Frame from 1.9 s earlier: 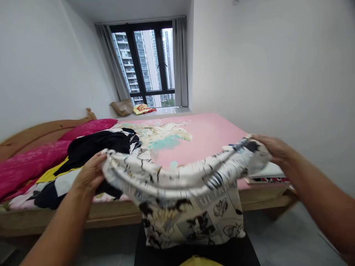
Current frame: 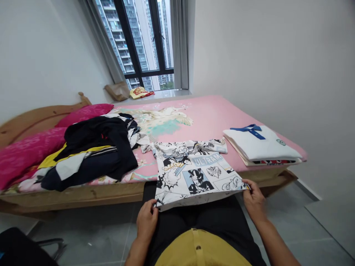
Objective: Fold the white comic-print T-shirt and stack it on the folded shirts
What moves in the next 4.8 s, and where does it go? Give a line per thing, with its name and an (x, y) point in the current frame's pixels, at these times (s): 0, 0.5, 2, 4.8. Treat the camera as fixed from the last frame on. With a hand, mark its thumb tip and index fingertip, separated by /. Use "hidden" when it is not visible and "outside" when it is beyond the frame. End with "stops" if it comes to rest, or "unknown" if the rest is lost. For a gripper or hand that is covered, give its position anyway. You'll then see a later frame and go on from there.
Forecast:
white comic-print T-shirt: (193, 170) (191, 166) (203, 138) hidden
right hand: (245, 188)/(242, 180) (248, 160)/(243, 153) outside/(319, 31) unknown

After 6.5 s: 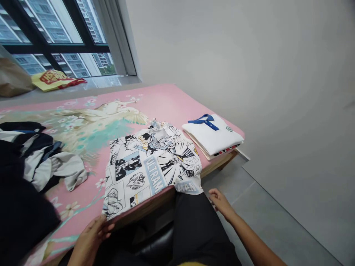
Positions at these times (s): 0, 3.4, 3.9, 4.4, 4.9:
white comic-print T-shirt: (152, 165) (137, 167) (138, 167) (138, 172) (138, 172)
left hand: (109, 215)/(107, 216) (95, 224)/(94, 226) unknown
right hand: (210, 196)/(208, 193) (190, 183)/(191, 187) (193, 193)/(190, 196) (189, 210)/(187, 210) (198, 181)/(195, 179)

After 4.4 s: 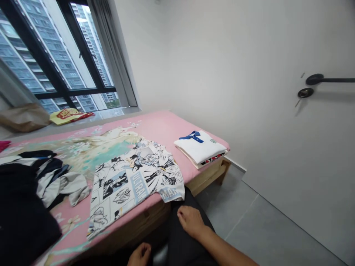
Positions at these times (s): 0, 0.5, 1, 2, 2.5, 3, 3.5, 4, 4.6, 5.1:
white comic-print T-shirt: (135, 178) (135, 178) (136, 179) (137, 180) (134, 182) (136, 182) (135, 185) (141, 187) (142, 188) (137, 186)
right hand: (181, 214)/(179, 216) (187, 186)/(186, 186) (175, 163)/(176, 164) (174, 158)/(176, 160) (172, 165)/(176, 168) (177, 183)/(178, 185) (181, 191)/(184, 194) (189, 199)/(192, 198) (186, 189)/(189, 188) (184, 196)/(186, 199)

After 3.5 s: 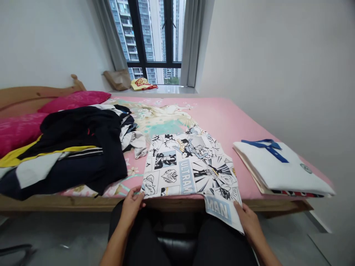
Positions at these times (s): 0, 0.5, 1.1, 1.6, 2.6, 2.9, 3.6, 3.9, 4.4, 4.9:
white comic-print T-shirt: (187, 168) (188, 170) (186, 169) (188, 169) (189, 173) (185, 159) (186, 160) (186, 163) stops
left hand: (146, 191)/(141, 187) (144, 198)/(140, 193) (142, 201)/(137, 192) (143, 198)/(146, 192) (140, 201)/(144, 196) (147, 167)/(146, 168) (150, 171)/(143, 178) (149, 175)/(143, 182) (149, 174)/(145, 181) (148, 173)/(145, 179)
right hand: (234, 202)/(232, 204) (240, 216)/(241, 215) (241, 203)/(242, 202) (237, 210)/(235, 213) (245, 206)/(244, 216) (233, 150)/(231, 154) (233, 169)/(236, 174) (236, 175)/(238, 181) (217, 181)/(215, 171) (206, 157)/(204, 160)

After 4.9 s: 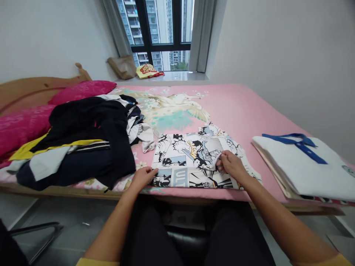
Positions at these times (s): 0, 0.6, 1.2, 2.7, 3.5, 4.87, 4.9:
white comic-print T-shirt: (197, 160) (198, 159) (204, 156) (206, 157) (198, 163) stops
left hand: (157, 170)/(154, 176) (188, 168)/(187, 166) (215, 154)/(210, 150) (203, 174)/(211, 175) (170, 180)/(169, 165) (177, 162)/(180, 155) (178, 160)/(180, 153)
right hand: (222, 155)/(219, 158) (270, 182)/(267, 181) (260, 183)/(258, 184) (253, 174)/(247, 172) (227, 170)/(226, 161) (217, 160)/(215, 153) (216, 158)/(213, 151)

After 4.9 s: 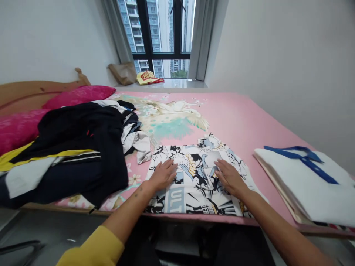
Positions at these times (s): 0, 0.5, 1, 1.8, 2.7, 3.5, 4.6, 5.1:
white comic-print T-shirt: (199, 180) (199, 180) (193, 171) (191, 168) (192, 169) (191, 168) (199, 183) (195, 187)
left hand: (176, 174)/(179, 166) (161, 148)/(160, 143) (161, 149)/(159, 144) (160, 149)/(159, 144) (161, 149)/(159, 144) (161, 149)/(159, 144) (153, 164)/(157, 164) (152, 175)/(157, 175)
right hand: (217, 174)/(214, 165) (215, 149)/(213, 150) (211, 137)/(208, 131) (209, 134)/(211, 133) (216, 140)/(218, 140) (210, 137)/(210, 139) (230, 164)/(225, 162) (236, 177)/(230, 173)

